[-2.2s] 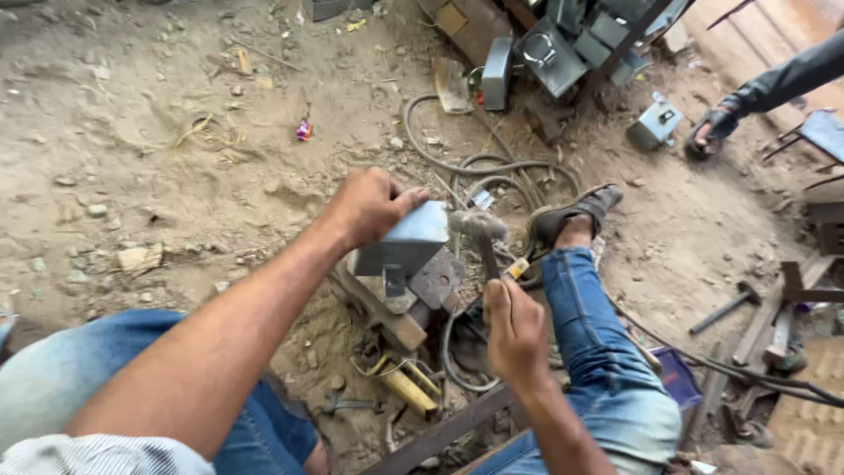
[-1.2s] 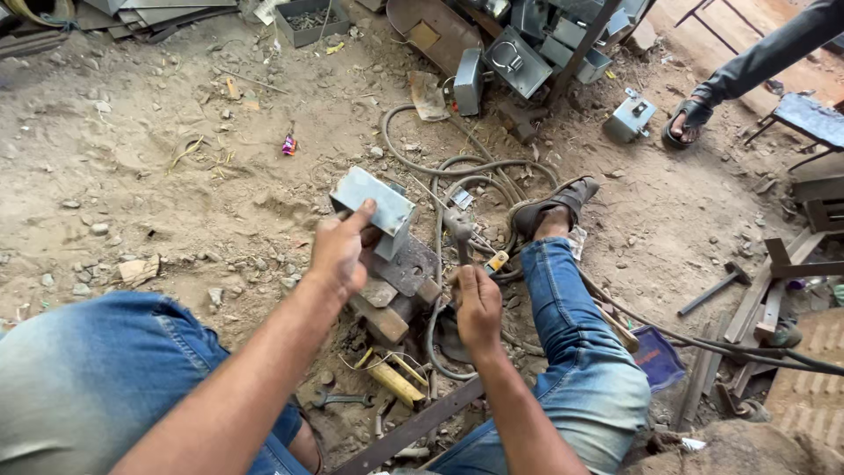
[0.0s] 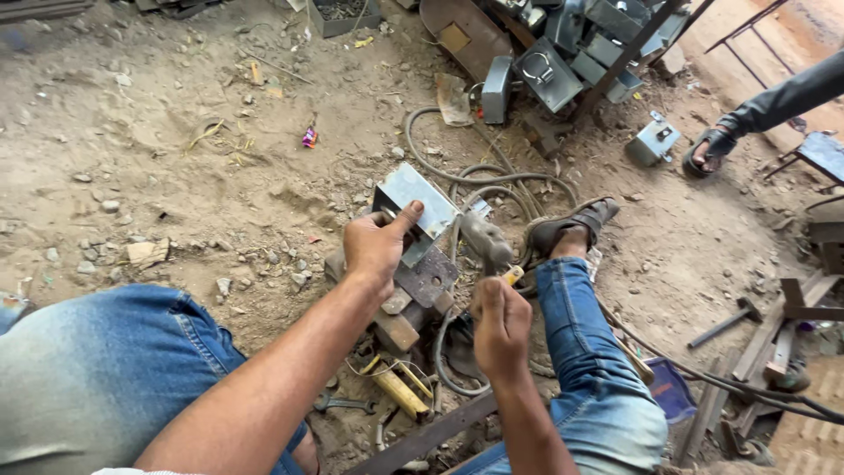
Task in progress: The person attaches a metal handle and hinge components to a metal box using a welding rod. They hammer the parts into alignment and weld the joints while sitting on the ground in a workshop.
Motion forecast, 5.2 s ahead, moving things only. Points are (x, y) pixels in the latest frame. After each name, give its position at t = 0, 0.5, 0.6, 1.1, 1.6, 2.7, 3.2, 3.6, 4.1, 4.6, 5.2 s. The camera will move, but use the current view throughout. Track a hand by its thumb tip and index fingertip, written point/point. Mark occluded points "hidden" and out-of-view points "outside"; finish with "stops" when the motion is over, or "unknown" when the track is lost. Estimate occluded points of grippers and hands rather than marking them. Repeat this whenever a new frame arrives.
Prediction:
grey metal box with ring handle: (414, 211) (410, 207) (411, 204) (417, 206) (417, 207) (419, 213) (419, 208) (418, 214) (390, 210) stops
long-handled ball-peen hammer: (488, 261) (452, 265) (468, 258) (496, 269) (457, 261) (489, 270) (479, 256) (499, 264) (468, 283) (448, 272) (442, 266)
left hand: (418, 205)/(411, 225) (417, 203)/(411, 224) (417, 202)/(410, 223) (421, 205)/(410, 232) (426, 206)/(416, 232) (427, 207)/(416, 234) (429, 213)/(419, 238) (424, 213)/(419, 227) (418, 263)/(394, 254) (424, 263)/(406, 256) (422, 258)/(397, 248)
right hand: (490, 272)/(477, 304) (469, 282)/(467, 316) (480, 281)/(472, 315) (492, 298)/(479, 322) (480, 283)/(471, 314) (492, 283)/(476, 316) (490, 279)/(477, 311) (501, 281)/(480, 309) (476, 293)/(469, 321) (458, 289)/(456, 318) (451, 279)/(451, 315)

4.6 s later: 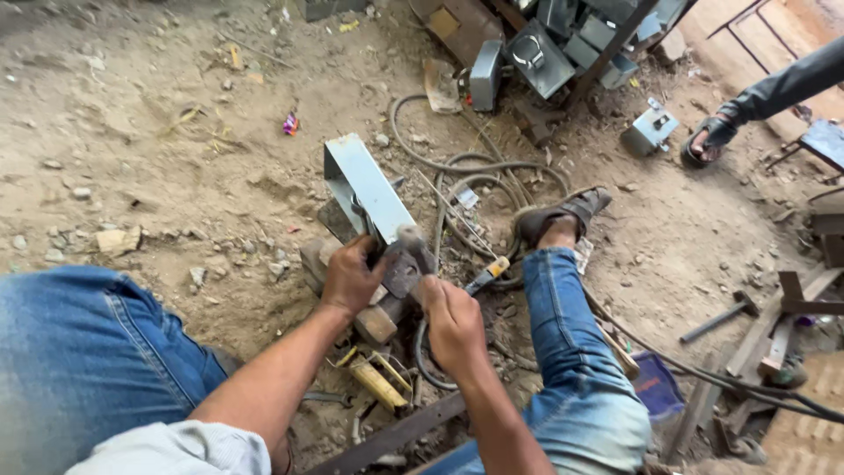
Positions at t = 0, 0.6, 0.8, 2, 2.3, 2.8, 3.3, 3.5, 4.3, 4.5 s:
grey metal box with ring handle: (367, 195) (368, 193) (367, 188) (367, 195) (360, 189) (367, 207) (354, 202) (344, 194) (361, 190) (372, 223)
long-handled ball-peen hammer: (422, 260) (418, 254) (417, 253) (433, 249) (426, 243) (454, 255) (462, 258) (464, 257) (471, 270) (469, 273)
left hand: (401, 252)/(385, 244) (401, 247)/(377, 236) (399, 250)/(379, 240) (397, 251)/(382, 243) (398, 251)/(378, 242) (370, 213)/(352, 225) (308, 218)/(301, 194) (300, 187)/(284, 159) (309, 153)/(318, 149) (364, 161)/(364, 161)
right hand: (431, 277)/(430, 307) (426, 268)/(427, 304) (433, 268)/(435, 301) (438, 260)/(436, 291) (435, 261)/(430, 291) (455, 269)/(446, 298) (461, 274)/(450, 303) (461, 275)/(450, 301) (459, 279)/(456, 299) (455, 280)/(452, 295)

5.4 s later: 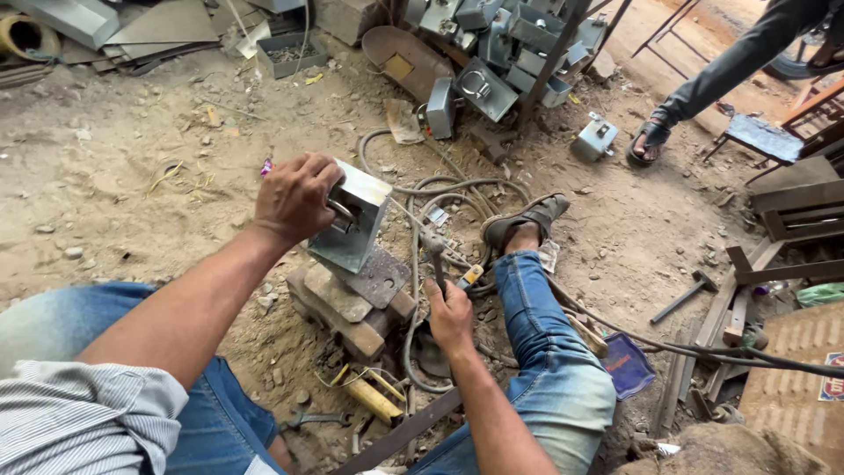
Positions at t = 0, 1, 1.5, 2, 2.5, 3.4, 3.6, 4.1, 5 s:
grey metal box with ring handle: (350, 218) (354, 225) (354, 234) (354, 219) (338, 211) (285, 173) (325, 183) (360, 227) (362, 229)
long-handled ball-peen hammer: (438, 268) (776, 397) (471, 283) (451, 285) (425, 304) (427, 292) (443, 277) (605, 258) (422, 233)
left hand: (342, 186)/(335, 179) (331, 207)/(356, 177) (327, 213)/(350, 180) (331, 180)/(346, 168) (302, 165)/(322, 157) (255, 109)/(273, 100) (299, 136)/(316, 128) (347, 183)/(362, 181) (347, 182)/(364, 183)
right hand: (428, 280)/(433, 301) (722, 391)/(632, 353) (464, 296)/(453, 310) (440, 293)/(440, 323) (421, 314)/(432, 311) (447, 314)/(435, 294) (444, 298)/(452, 281) (548, 273)/(513, 265) (413, 252)/(421, 265)

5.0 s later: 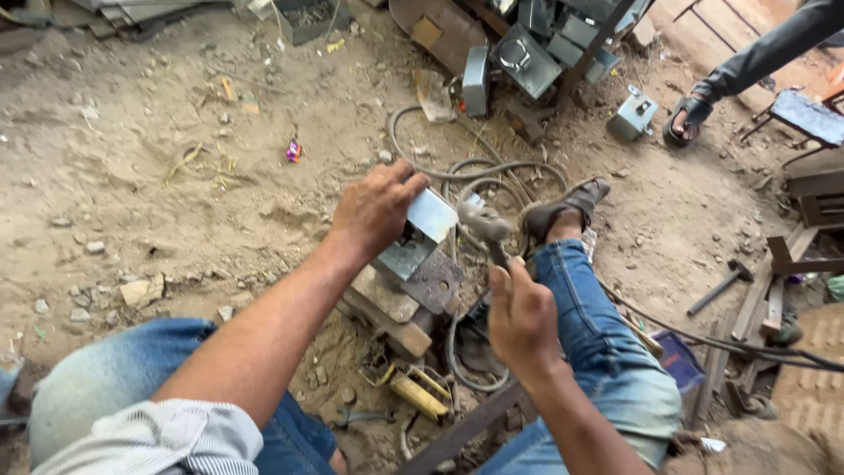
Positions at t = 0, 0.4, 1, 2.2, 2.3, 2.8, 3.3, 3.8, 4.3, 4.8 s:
grey metal box with ring handle: (418, 232) (417, 236) (406, 218) (405, 230) (400, 234) (406, 226) (416, 233) (395, 229) (396, 221) (396, 229)
long-handled ball-peen hammer: (494, 245) (493, 234) (503, 209) (392, 185) (382, 185) (398, 175) (493, 189) (515, 287) (501, 274) (489, 264)
left hand: (405, 182)/(421, 182) (406, 184)/(419, 181) (405, 197)/(382, 134) (390, 202)/(392, 196) (389, 204)/(396, 189) (382, 211)/(392, 187) (396, 212)/(407, 191) (417, 226)/(432, 216) stops
right hand: (488, 267)/(490, 277) (503, 250)/(503, 279) (510, 257)/(512, 240) (409, 201)/(433, 235) (406, 205)/(429, 239) (417, 192)/(439, 225) (502, 214)/(488, 242) (506, 297)/(491, 323) (498, 289)/(480, 314) (488, 271)/(476, 302)

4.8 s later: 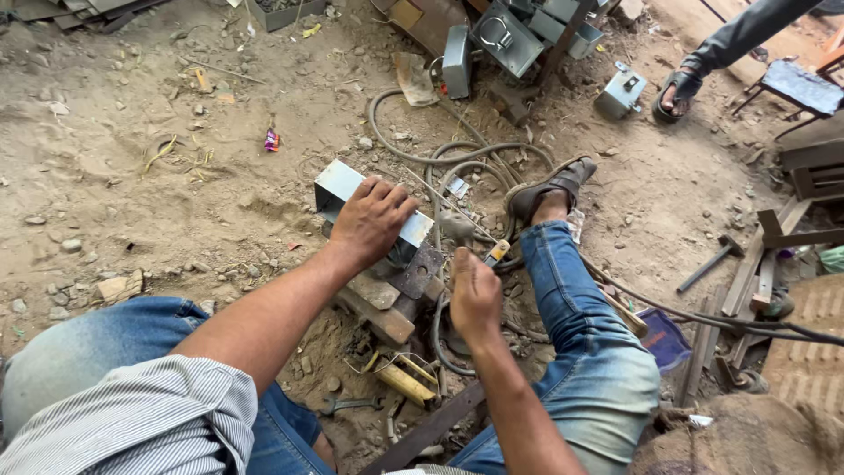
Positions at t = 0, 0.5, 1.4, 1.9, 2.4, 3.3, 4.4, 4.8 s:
grey metal box with ring handle: (372, 212) (368, 212) (378, 211) (382, 218) (370, 215) (393, 215) (367, 201) (378, 200)
long-handled ball-peen hammer: (462, 243) (454, 235) (395, 346) (266, 319) (301, 333) stops
left hand: (398, 206)/(410, 196) (397, 208)/(411, 199) (365, 229)/(320, 192) (427, 265)/(396, 253) (426, 253)/(393, 264) (379, 183)/(383, 214) (363, 151)/(348, 200) (368, 161)/(359, 204)
right hand: (465, 251)/(456, 283) (464, 247)/(457, 271) (409, 328)/(393, 332) (306, 339)/(297, 351) (447, 267)/(460, 235) (831, 412)/(763, 315) (492, 265)/(495, 259) (500, 259)/(512, 262)

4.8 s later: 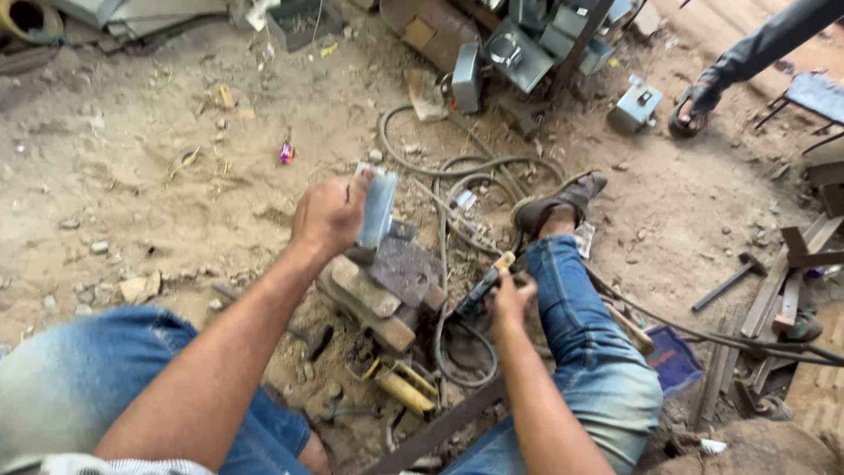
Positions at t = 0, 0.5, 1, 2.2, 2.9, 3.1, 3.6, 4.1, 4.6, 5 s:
grey metal box with ring handle: (373, 211) (372, 216) (372, 224) (363, 217) (360, 208) (363, 211) (360, 214) (363, 212) (361, 211) (354, 210)
yellow-tipped electrode holder with welding rod: (487, 282) (490, 279) (561, 303) outside outside outside outside outside outside outside
left hand: (364, 173)/(356, 215) (367, 175)/(354, 220) (351, 166)/(351, 212) (327, 167)/(335, 207) (321, 160)/(325, 193) (325, 160)/(326, 191) (324, 164)/(339, 207) (327, 165)/(328, 196) (324, 166)/(326, 196) (314, 164)/(325, 197)
right hand: (504, 272)/(517, 275) (484, 279)/(481, 286) (586, 291)/(584, 277) (483, 446)/(508, 403) (492, 435)/(524, 410) (483, 439)/(516, 397) (480, 435)/(508, 396) (480, 436)/(504, 406) (481, 439)/(514, 400) (491, 442)/(520, 418)

